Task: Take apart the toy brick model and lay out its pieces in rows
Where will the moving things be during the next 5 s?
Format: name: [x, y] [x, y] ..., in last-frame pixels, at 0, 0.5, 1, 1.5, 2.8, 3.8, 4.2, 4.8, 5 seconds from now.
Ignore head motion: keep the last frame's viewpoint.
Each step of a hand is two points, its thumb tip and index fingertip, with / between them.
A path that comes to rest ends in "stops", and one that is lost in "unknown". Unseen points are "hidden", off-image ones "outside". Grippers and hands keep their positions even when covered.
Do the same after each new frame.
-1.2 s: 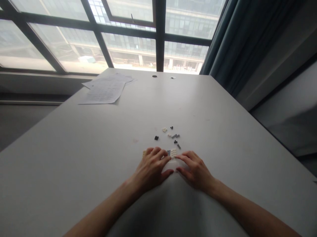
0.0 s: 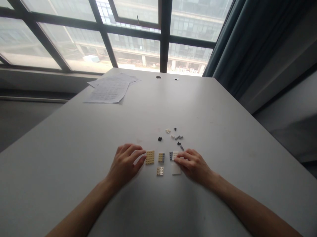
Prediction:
long gray plate: [178, 137] [178, 137] [178, 137] [180, 137] [166, 178] [160, 171] [158, 164] [168, 155] [168, 155]
left hand: [144, 156]/[146, 154] [143, 156]/[145, 153] [142, 155]/[144, 153] [142, 155]/[144, 153] [163, 183]/[167, 180] [157, 174]/[160, 172] [155, 167]/[157, 161] [165, 159]/[169, 153] [166, 157]/[172, 151]
right hand: [179, 163]/[173, 161] [183, 151]/[178, 148] [182, 139]/[177, 136] [182, 138]/[180, 137] [165, 174]/[169, 171] [170, 167]/[172, 160] [188, 157]/[187, 153] [175, 172]/[172, 157] [176, 169]/[173, 157]

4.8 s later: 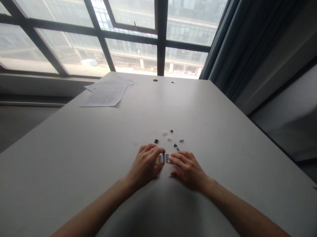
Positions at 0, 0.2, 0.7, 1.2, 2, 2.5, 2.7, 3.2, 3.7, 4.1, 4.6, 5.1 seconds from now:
short gray plate: [178, 149] [178, 149] [178, 149] [178, 149] [178, 149] [179, 161] [174, 166] [178, 173] [182, 179] [185, 184] [184, 182] [183, 163]
short gray plate: [181, 141] [181, 141] [181, 141] [181, 141] [181, 141] [181, 141] [181, 141] [182, 142] [188, 176] [186, 182] [185, 182] [185, 163]
left hand: [161, 161]/[165, 155] [163, 159]/[168, 153] [163, 160]/[168, 153] [166, 161]/[169, 155] [164, 159]/[165, 153] [168, 167]/[171, 162] [171, 172]/[177, 171] [186, 194]/[182, 201] [184, 185]/[183, 184] [151, 168]/[151, 167] stops
right hand: [171, 174]/[168, 159] [172, 171]/[169, 159] [174, 168]/[172, 162] [175, 167]/[173, 161] [180, 151]/[177, 149] [182, 159]/[180, 161] [174, 168]/[173, 171] [186, 145]/[180, 144] [189, 179]/[187, 177] [189, 183]/[185, 179] [186, 186]/[183, 178] [185, 166]/[183, 163]

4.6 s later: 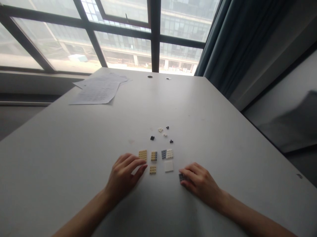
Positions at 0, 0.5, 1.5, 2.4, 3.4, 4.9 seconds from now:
short gray plate: [180, 177] [179, 159] [162, 146] stops
short gray plate: [182, 176] [181, 158] [163, 146] stops
small black T-shaped piece: [167, 128] [167, 128] [167, 128] [167, 128] [167, 128] [168, 146]
left hand: [144, 165]/[146, 164] [145, 166]/[146, 165] [145, 166]/[146, 165] [145, 166]/[146, 166] [144, 161]/[146, 160] [167, 149]/[167, 149]
right hand: [183, 181]/[179, 173] [181, 162]/[179, 159] [163, 148]/[162, 145] [167, 145]/[163, 143] [175, 144]/[177, 146] [172, 147]/[170, 146]

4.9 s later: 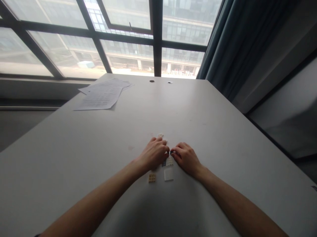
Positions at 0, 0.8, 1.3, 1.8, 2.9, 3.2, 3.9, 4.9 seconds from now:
small white brick: [166, 142] [166, 142] [166, 142] [166, 142] [169, 145] [172, 145] stops
left hand: [168, 155]/[167, 156] [168, 154]/[169, 153] [165, 145]/[166, 143] [135, 141]/[136, 141] [136, 143]/[138, 144] stops
right hand: [172, 153]/[170, 152] [173, 153]/[170, 152] [175, 151]/[171, 149] [173, 142]/[164, 140] [171, 147]/[170, 147] [173, 146]/[172, 146] [175, 154]/[170, 154] [176, 158]/[170, 156]

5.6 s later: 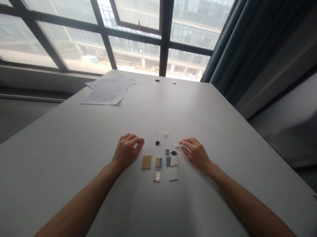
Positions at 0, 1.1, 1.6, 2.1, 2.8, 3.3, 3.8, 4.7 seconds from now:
cream white angular piece: [166, 135] [180, 151] [179, 151] [179, 151] [182, 152] hidden hidden [216, 151]
black square brick: [158, 143] [158, 143] [158, 143] [158, 143] [158, 143] [157, 142] [167, 143] [168, 145]
right hand: [182, 147]/[178, 143] [182, 152]/[181, 152] [181, 149]/[178, 147] [185, 148]/[179, 145] [186, 155]/[180, 150] [157, 145]/[154, 143] [168, 143]/[165, 144] [204, 168]/[201, 167]

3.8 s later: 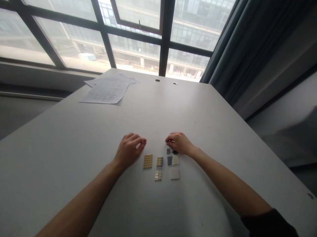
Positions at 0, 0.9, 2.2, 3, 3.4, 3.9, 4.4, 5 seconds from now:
short gray plate: [168, 151] [168, 151] [168, 151] [168, 151] [179, 151] [191, 150] [203, 149] [203, 149]
short gray plate: [169, 151] [169, 151] [169, 151] [169, 151] [180, 151] [193, 150] [205, 149] [205, 149]
small black T-shaped piece: [176, 153] [176, 153] [176, 153] [176, 153] [187, 152] [199, 150] [211, 149] [210, 149]
small black T-shaped piece: [174, 152] [174, 152] [174, 152] [174, 152] [184, 151] [196, 150] [208, 148] [207, 149]
small white brick: [180, 145] [180, 145] [182, 145] [215, 146] stops
black square brick: [168, 142] [169, 144] [169, 144] [169, 144] [169, 144] [187, 141] [194, 142] [203, 144]
left hand: [145, 142]/[146, 143] [140, 138]/[140, 138] [142, 178]/[143, 151] [164, 171]/[172, 150] [165, 169]/[172, 151] [187, 164]/[191, 148] [206, 165]/[207, 147] [156, 156]/[160, 137]
right hand: [169, 143]/[166, 143] [205, 168]/[202, 166] [185, 159]/[181, 147] [185, 163]/[180, 150] [177, 164]/[172, 152] [203, 159]/[198, 148] [214, 155]/[209, 145] [214, 157]/[208, 149]

